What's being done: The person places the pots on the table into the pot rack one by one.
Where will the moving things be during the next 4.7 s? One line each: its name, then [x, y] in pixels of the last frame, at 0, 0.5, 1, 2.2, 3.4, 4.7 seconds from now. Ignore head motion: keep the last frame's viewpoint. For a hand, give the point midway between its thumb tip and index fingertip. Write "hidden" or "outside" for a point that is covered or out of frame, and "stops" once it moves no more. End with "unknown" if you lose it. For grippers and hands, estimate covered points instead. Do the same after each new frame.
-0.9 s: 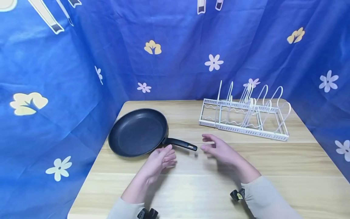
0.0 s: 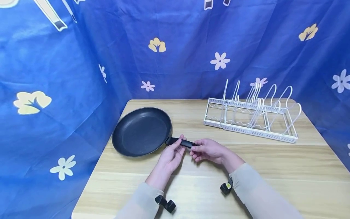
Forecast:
black frying pan: [143, 132] [143, 132] [146, 128] [160, 111] [190, 87] [245, 74]
left hand: [172, 139] [172, 143] [173, 147] [180, 152] [198, 143] [220, 132]
right hand: [181, 151] [179, 152] [179, 158] [180, 172] [191, 164] [203, 149]

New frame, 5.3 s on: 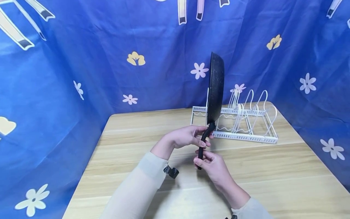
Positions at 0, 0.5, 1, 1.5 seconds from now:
black frying pan: [215, 89] [215, 95] [214, 99] [214, 98]

